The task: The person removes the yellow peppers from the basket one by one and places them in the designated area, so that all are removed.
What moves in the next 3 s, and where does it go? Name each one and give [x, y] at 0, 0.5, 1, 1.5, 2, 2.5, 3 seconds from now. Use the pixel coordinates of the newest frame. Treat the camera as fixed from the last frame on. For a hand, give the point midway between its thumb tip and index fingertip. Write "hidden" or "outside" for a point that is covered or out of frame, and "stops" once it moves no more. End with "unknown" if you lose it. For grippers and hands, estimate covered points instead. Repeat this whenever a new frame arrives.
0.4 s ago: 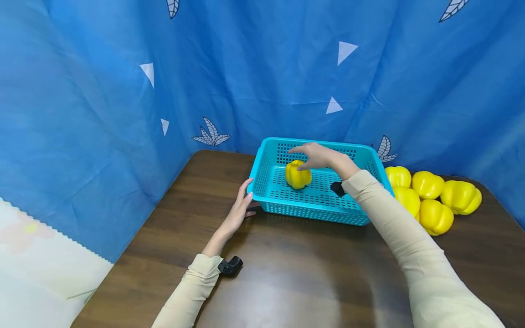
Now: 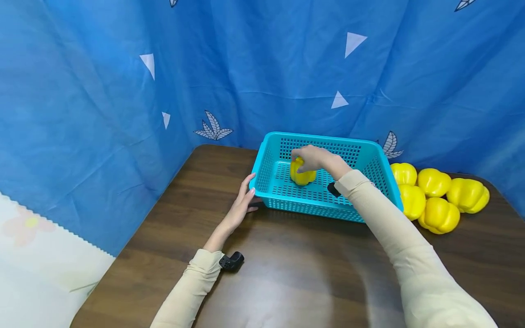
yellow bell pepper: [303, 172] [314, 176] [324, 181] [334, 181] [351, 175] [385, 167] [455, 178]
right hand: [295, 167] [312, 169] [321, 180] [328, 178] [347, 170] [385, 161] [462, 170]

